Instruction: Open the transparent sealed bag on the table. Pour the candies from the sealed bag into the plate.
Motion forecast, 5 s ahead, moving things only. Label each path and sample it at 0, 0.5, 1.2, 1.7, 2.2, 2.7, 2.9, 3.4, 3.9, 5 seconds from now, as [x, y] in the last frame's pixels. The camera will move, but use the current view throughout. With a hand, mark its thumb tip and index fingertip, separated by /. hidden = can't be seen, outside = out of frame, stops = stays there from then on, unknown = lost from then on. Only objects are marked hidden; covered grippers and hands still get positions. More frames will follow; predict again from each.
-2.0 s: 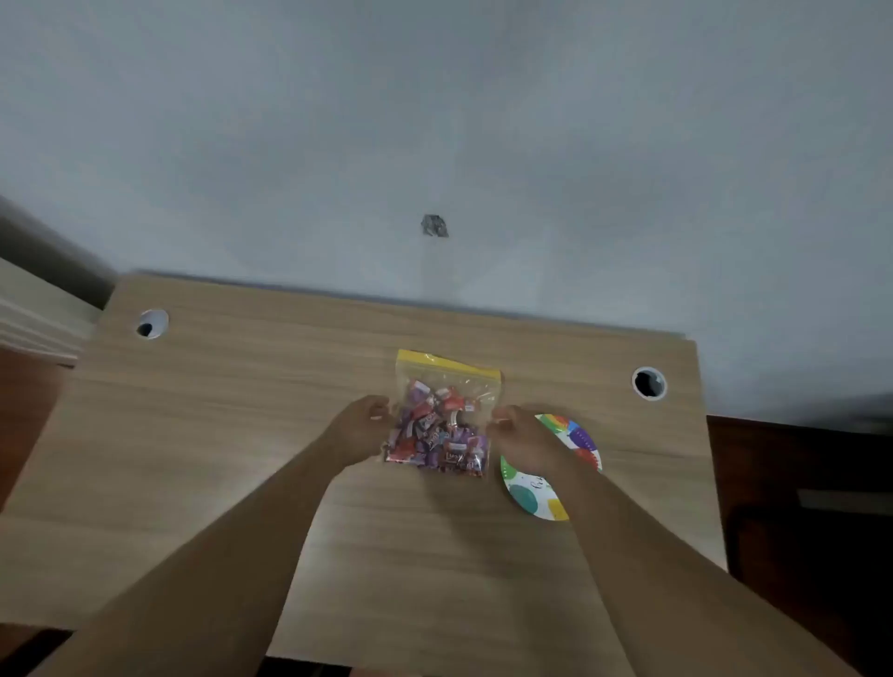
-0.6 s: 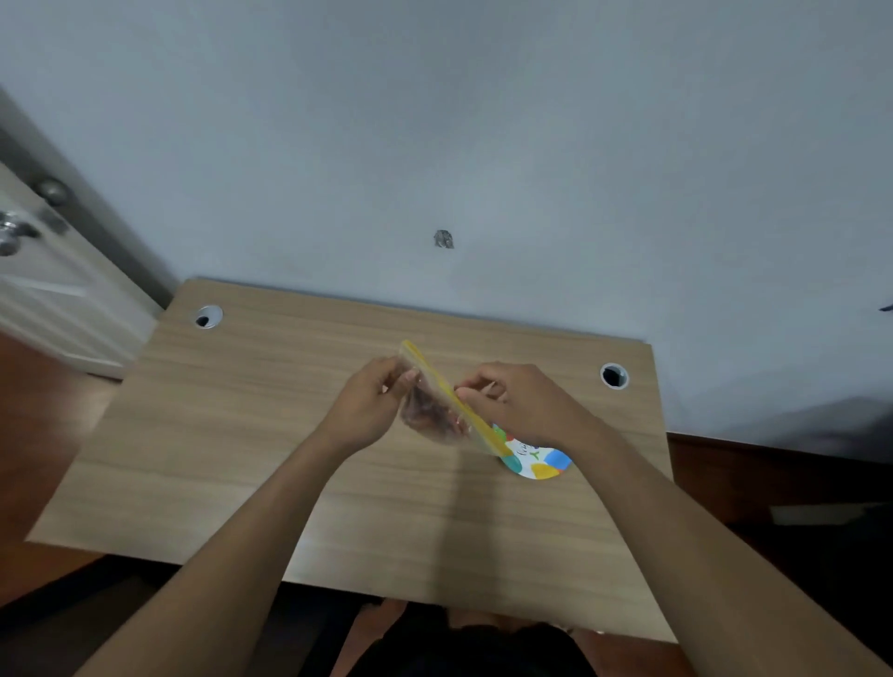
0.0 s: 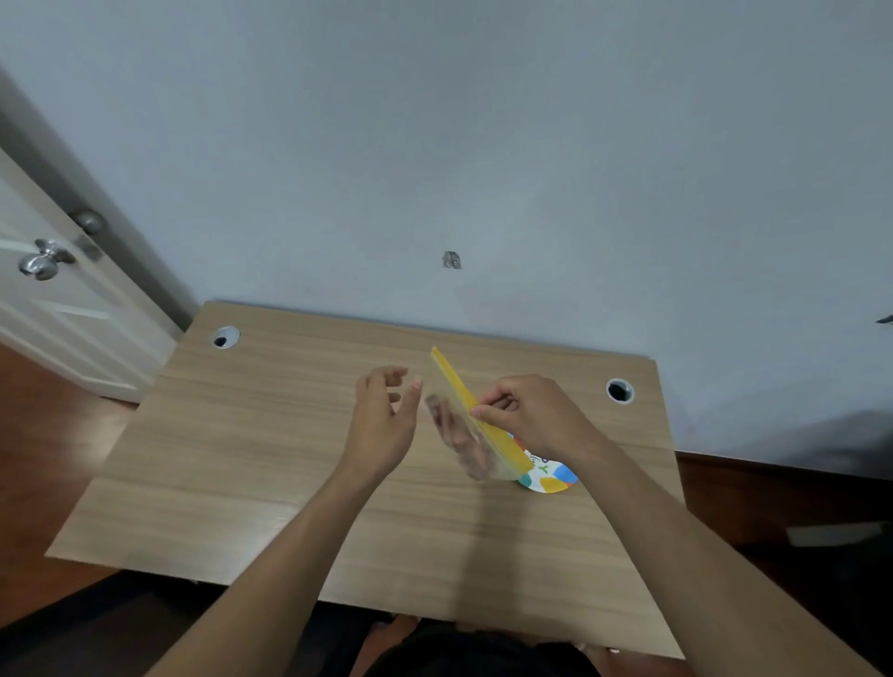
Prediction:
clear zip bag with yellow seal: [469, 426] [485, 458] [467, 451] [493, 426] [525, 426] [567, 448] [571, 466] [561, 502] [557, 508] [554, 512]
left hand: [416, 380]/[406, 375] [464, 414]/[465, 425] [453, 417]/[461, 420] [475, 428]/[476, 447] [490, 429]/[503, 391] [539, 411]/[563, 433] [546, 423]/[560, 440] [538, 450]/[534, 476] [544, 469]/[545, 487] [531, 499]/[539, 513]
right hand: [475, 412]/[479, 416] [477, 420]/[491, 425] [478, 414]/[493, 421] [507, 376]/[526, 382] [548, 388]/[550, 395] [639, 414]/[581, 443] [606, 443]/[580, 440] [578, 486]/[575, 498] [569, 492]/[558, 497] [565, 495]/[560, 501]

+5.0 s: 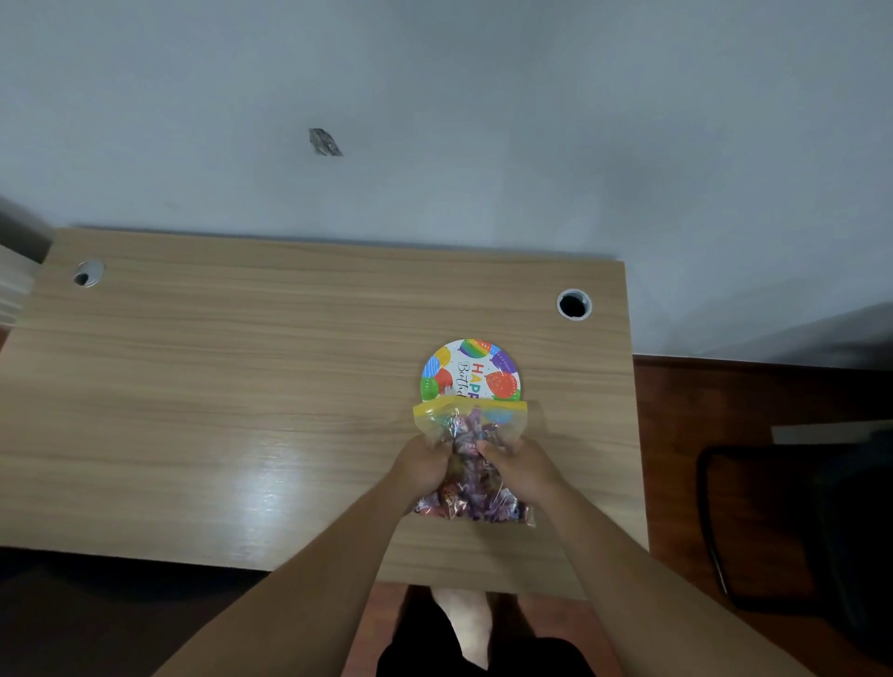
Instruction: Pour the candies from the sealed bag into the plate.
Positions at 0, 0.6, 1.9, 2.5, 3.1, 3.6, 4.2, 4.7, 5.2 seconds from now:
clear zip bag with yellow seal: [472, 461] [472, 463] [467, 466] [463, 465] [464, 466] [461, 459] [460, 451] [459, 454] [449, 429]
left hand: [446, 447]/[456, 461] [447, 446]/[452, 451] [433, 436]/[442, 439] [433, 426]/[437, 425] [442, 444]/[452, 452] [444, 426]/[447, 444] [440, 428]/[442, 424] [439, 426]/[444, 428] [420, 419]/[430, 401]
right hand: [482, 443]/[481, 448] [500, 434]/[489, 458] [490, 445]/[484, 460] [473, 488]/[475, 485] [484, 464]/[481, 478] [486, 448]/[487, 473] [479, 450]/[496, 471] [476, 447]/[475, 458] [497, 401]/[493, 403]

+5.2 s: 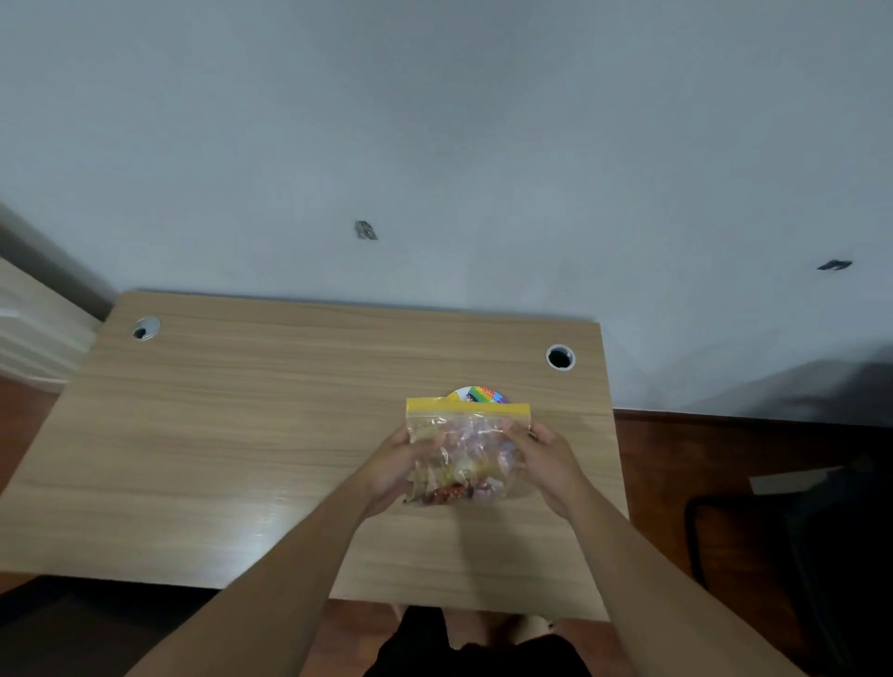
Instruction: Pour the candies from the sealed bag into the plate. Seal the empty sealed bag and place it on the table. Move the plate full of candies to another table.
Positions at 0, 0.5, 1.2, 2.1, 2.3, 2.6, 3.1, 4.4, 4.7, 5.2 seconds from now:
clear zip bag with yellow seal: [466, 449] [408, 377] [358, 369] [332, 356] [330, 351] [333, 367] [351, 403] [354, 435] stops
left hand: [445, 439]/[451, 426] [341, 367]/[343, 371] [301, 333]/[308, 332] [236, 320]/[238, 340] [221, 318]/[222, 336] [220, 327]/[228, 347] [251, 379]/[251, 399] [383, 420]/[390, 415] [420, 423]/[421, 420] [441, 427]/[439, 427]
right hand: [504, 426]/[500, 429] [437, 378]/[438, 377] [308, 335]/[331, 339] [286, 340]/[311, 341] [301, 341]/[323, 343] [324, 351]/[353, 353] [345, 403]/[395, 399] [510, 446]/[512, 460] [535, 440]/[531, 446] [515, 431]/[515, 435]

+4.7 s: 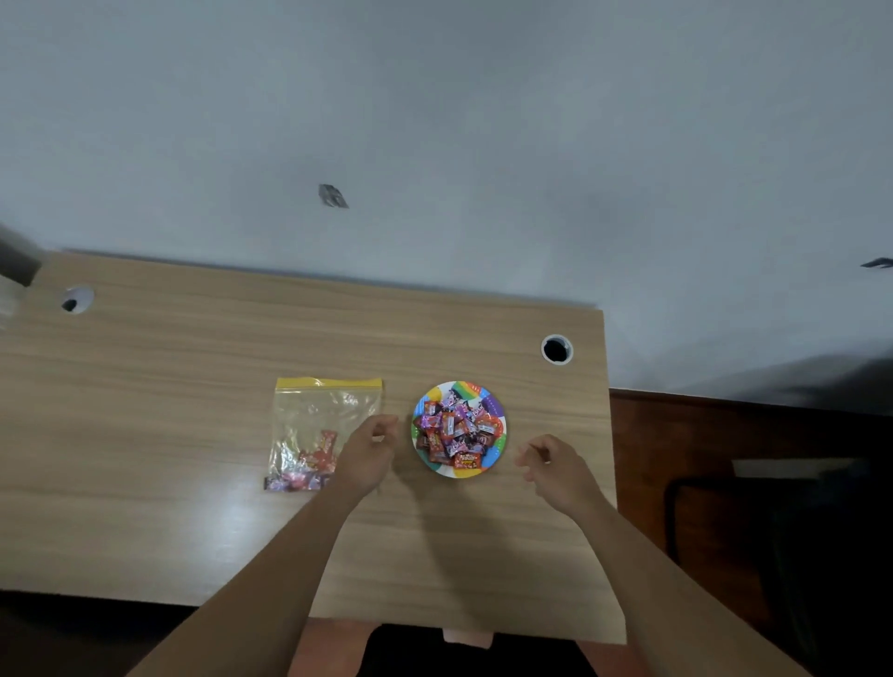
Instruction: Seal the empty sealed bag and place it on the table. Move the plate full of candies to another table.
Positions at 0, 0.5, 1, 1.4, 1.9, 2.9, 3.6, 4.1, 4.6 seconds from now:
colorful birthday paper plate: [459, 429] [459, 432] [467, 437] [485, 451] [559, 550] outside outside outside outside
left hand: [394, 430]/[397, 423] [419, 429]/[417, 427] [425, 432]/[432, 435] [437, 437]/[438, 442] [512, 518]/[511, 524] outside outside outside outside
right hand: [524, 455]/[519, 460] [503, 436]/[502, 440] [515, 446]/[514, 452] [535, 476]/[532, 481] [617, 607]/[611, 615] outside outside outside outside

